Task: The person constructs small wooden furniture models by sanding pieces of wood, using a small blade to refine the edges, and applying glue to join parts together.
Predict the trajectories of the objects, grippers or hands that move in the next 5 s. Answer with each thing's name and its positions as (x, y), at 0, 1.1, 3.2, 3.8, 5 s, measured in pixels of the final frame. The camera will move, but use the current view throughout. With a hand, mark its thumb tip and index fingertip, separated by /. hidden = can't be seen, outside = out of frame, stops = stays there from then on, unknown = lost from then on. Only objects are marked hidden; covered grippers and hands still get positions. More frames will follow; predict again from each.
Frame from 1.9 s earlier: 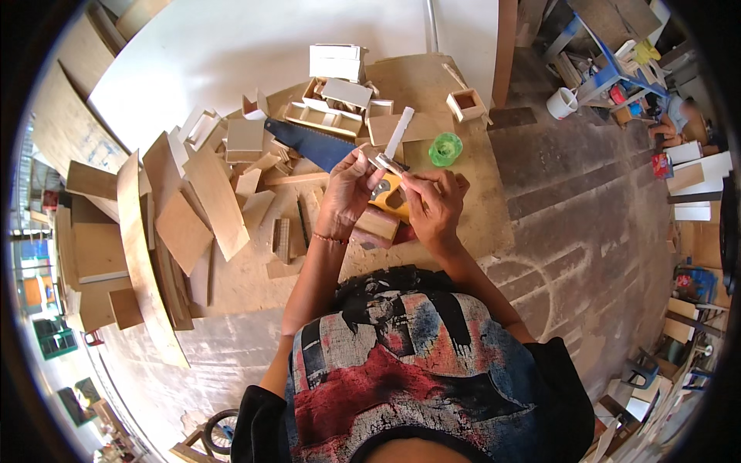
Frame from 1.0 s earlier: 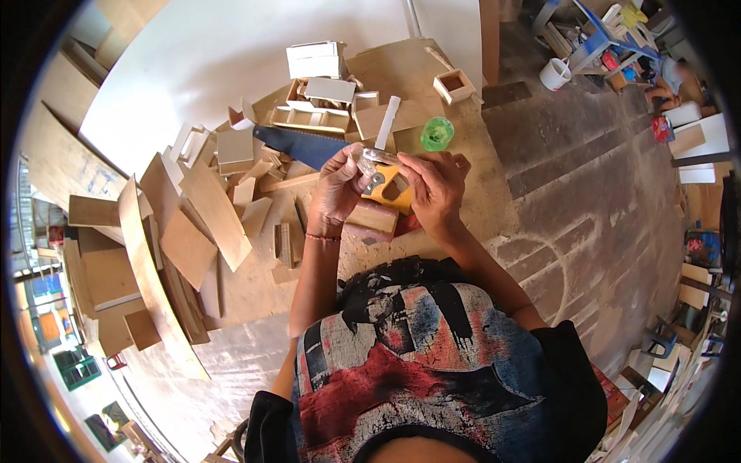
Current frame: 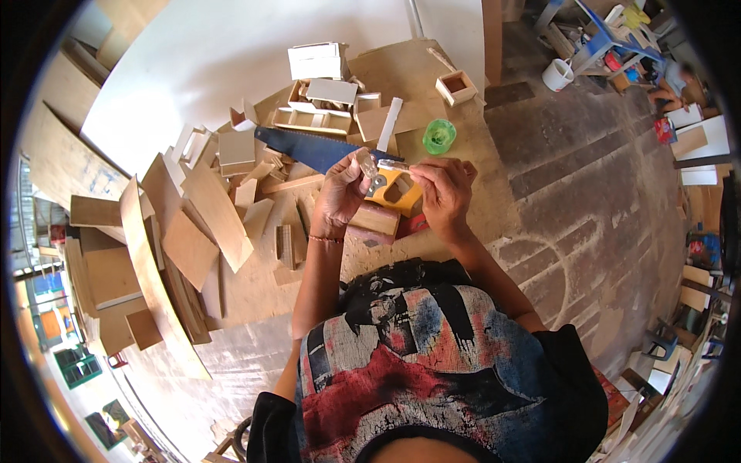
thin glue applicator stick: (396, 166) (393, 160) (382, 146) stops
small wooden end piece: (366, 163) (364, 159) (301, 225) (268, 239) (203, 256)
grid-patterned wooden furniture model: (286, 245) (286, 245) (298, 238) (251, 247) (191, 284)
left hand: (354, 158)/(365, 149) (352, 156)/(364, 146) (284, 233)/(289, 228) (255, 236)/(263, 232) (222, 272)/(199, 242)
right hand: (420, 175)/(415, 168) (412, 174)/(409, 164) (308, 226)/(305, 229) (275, 240)/(271, 236) (211, 268)/(197, 260)

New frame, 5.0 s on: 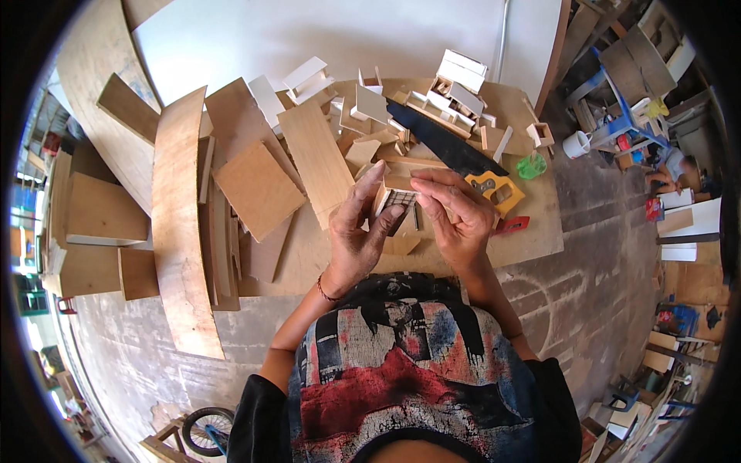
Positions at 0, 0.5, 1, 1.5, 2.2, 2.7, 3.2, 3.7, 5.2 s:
small wooden end piece: (399, 183) (408, 176) (431, 177) (413, 178) (408, 177) (398, 164) (391, 166) (387, 173) (389, 186)
grid-patterned wooden furniture model: (395, 204) (403, 196) (395, 188) (405, 200) (411, 200) (400, 195) (404, 200) (405, 206) (407, 214)
left hand: (399, 211)/(384, 169) (402, 208)/(384, 163) (393, 202)/(376, 161) (404, 203)/(397, 175) (407, 204)/(396, 163) (398, 193)/(382, 156) (369, 170)/(378, 166) (367, 173)/(382, 176) (368, 178)/(381, 182)
right hand: (420, 196)/(416, 179) (429, 181)/(426, 168) (443, 171)/(443, 160) (421, 159)/(419, 150) (421, 180)/(420, 170) (422, 166)/(413, 151) (403, 181)/(402, 165) (401, 187)/(397, 177) (400, 198)/(403, 174)

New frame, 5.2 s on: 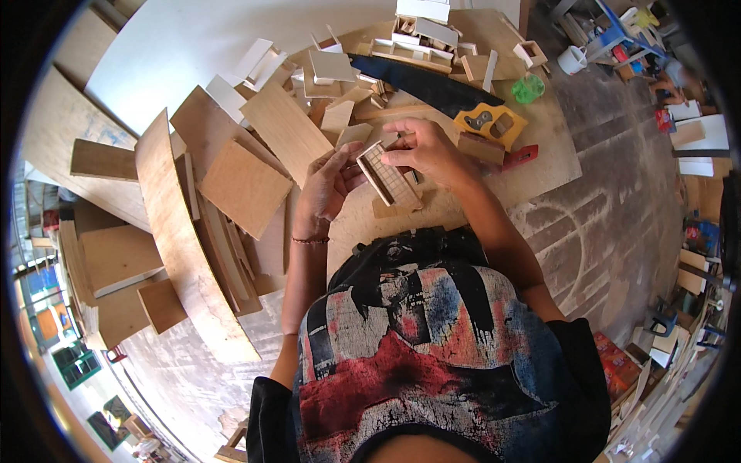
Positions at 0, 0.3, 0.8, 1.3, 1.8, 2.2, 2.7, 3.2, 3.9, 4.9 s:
small wooden end piece: (369, 147) (377, 136) (378, 141) (373, 158) (378, 159) (387, 137) (387, 143) (390, 153) (372, 156) (389, 128)
grid-patterned wooden furniture model: (389, 177) (387, 167) (389, 174) (391, 185) (397, 188) (402, 172) (405, 177) (405, 185) (393, 188) (390, 160)
left hand: (343, 146)/(360, 145) (363, 165)/(355, 137) (367, 161)/(360, 139) (361, 152)/(365, 143) (370, 158)/(370, 149) (361, 145)/(373, 133) (378, 157)/(383, 139) (374, 163)/(381, 154) (355, 174)/(364, 155) (373, 175)/(350, 139)
right hand: (384, 157)/(383, 130) (391, 152)/(388, 119) (393, 159)/(387, 125) (389, 170)/(390, 132) (392, 170)/(396, 135) (405, 149)/(399, 127) (408, 151)/(393, 128) (408, 159)/(394, 126) (392, 167)/(385, 125) (398, 136)/(402, 128)

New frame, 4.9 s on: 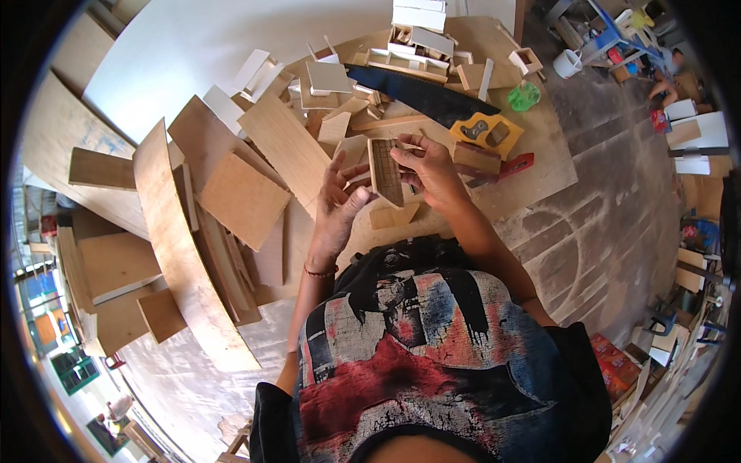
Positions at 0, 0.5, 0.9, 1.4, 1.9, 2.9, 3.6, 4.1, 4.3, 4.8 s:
small wooden end piece: (384, 140) (383, 142) (395, 163) (400, 176) (387, 175) hidden hidden hidden hidden hidden
grid-patterned wooden furniture model: (386, 172) (366, 166) (368, 168) (384, 155) (377, 143) (386, 151) (375, 148) (376, 148) (377, 150) (375, 162)
left hand: (369, 190)/(346, 152) (358, 177)/(342, 150) (357, 174)/(360, 128) (375, 140)/(363, 109) (372, 141)/(367, 131) (383, 152)/(374, 139) (368, 149)/(366, 140) (371, 152)/(369, 138) (372, 157)/(369, 145) (375, 169)/(365, 166)
right hand: (394, 149)/(398, 140) (405, 141)/(401, 140) (396, 147)/(384, 131) (400, 148)/(388, 146) (399, 144)/(386, 144) (396, 132)/(389, 133) (390, 145)/(383, 145) (388, 160)/(378, 143) (396, 159)/(382, 140) (404, 166)/(387, 145)

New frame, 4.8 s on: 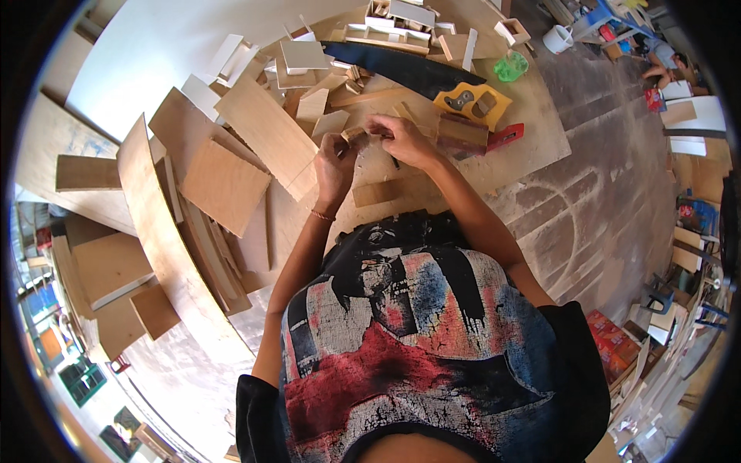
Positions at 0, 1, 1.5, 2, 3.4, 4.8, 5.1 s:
grid-patterned wooden furniture model: (357, 138) (361, 142) (360, 144) (361, 142) (391, 142) (395, 152) (397, 154)
small flat wooden strip: hidden (425, 130) (425, 130) (425, 130) (435, 119) (383, 128) (384, 130)
left hand: (356, 145)/(346, 142) (351, 161)/(337, 136) (354, 174)/(335, 144) (358, 169)/(340, 142) (385, 162)/(372, 138) (386, 142)/(371, 115) (383, 144)/(373, 119)
right hand: (386, 140)/(368, 120) (375, 146)/(358, 113) (369, 149)/(359, 110) (370, 150)/(361, 111) (438, 125)/(440, 118) (398, 134)/(394, 127) (399, 127)/(392, 125)

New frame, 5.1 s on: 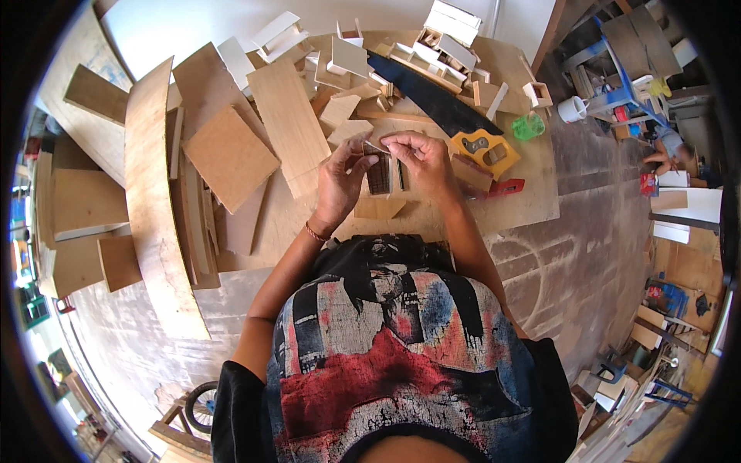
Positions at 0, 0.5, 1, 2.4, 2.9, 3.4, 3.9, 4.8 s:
grid-patterned wooden furniture model: (383, 171) (376, 174) (374, 173) (375, 172) (382, 174) (370, 179) stops
small flat wooden strip: (376, 146) (373, 148) (369, 150) (366, 147) (371, 141) (388, 135) (387, 137) (380, 148)
left hand: (372, 159)/(368, 133) (367, 160)/(365, 137) (361, 161)/(360, 139) (358, 157)/(354, 137) (364, 149)/(364, 131) (367, 159)/(363, 144) (386, 137)/(389, 140) (383, 153)/(380, 152)
right hand: (391, 146)/(384, 142) (388, 147)/(381, 139) (382, 154)/(376, 141) (387, 153)/(377, 142) (391, 146)/(382, 141) (403, 133)/(398, 133) (403, 137)/(397, 138) (392, 152)/(399, 149)

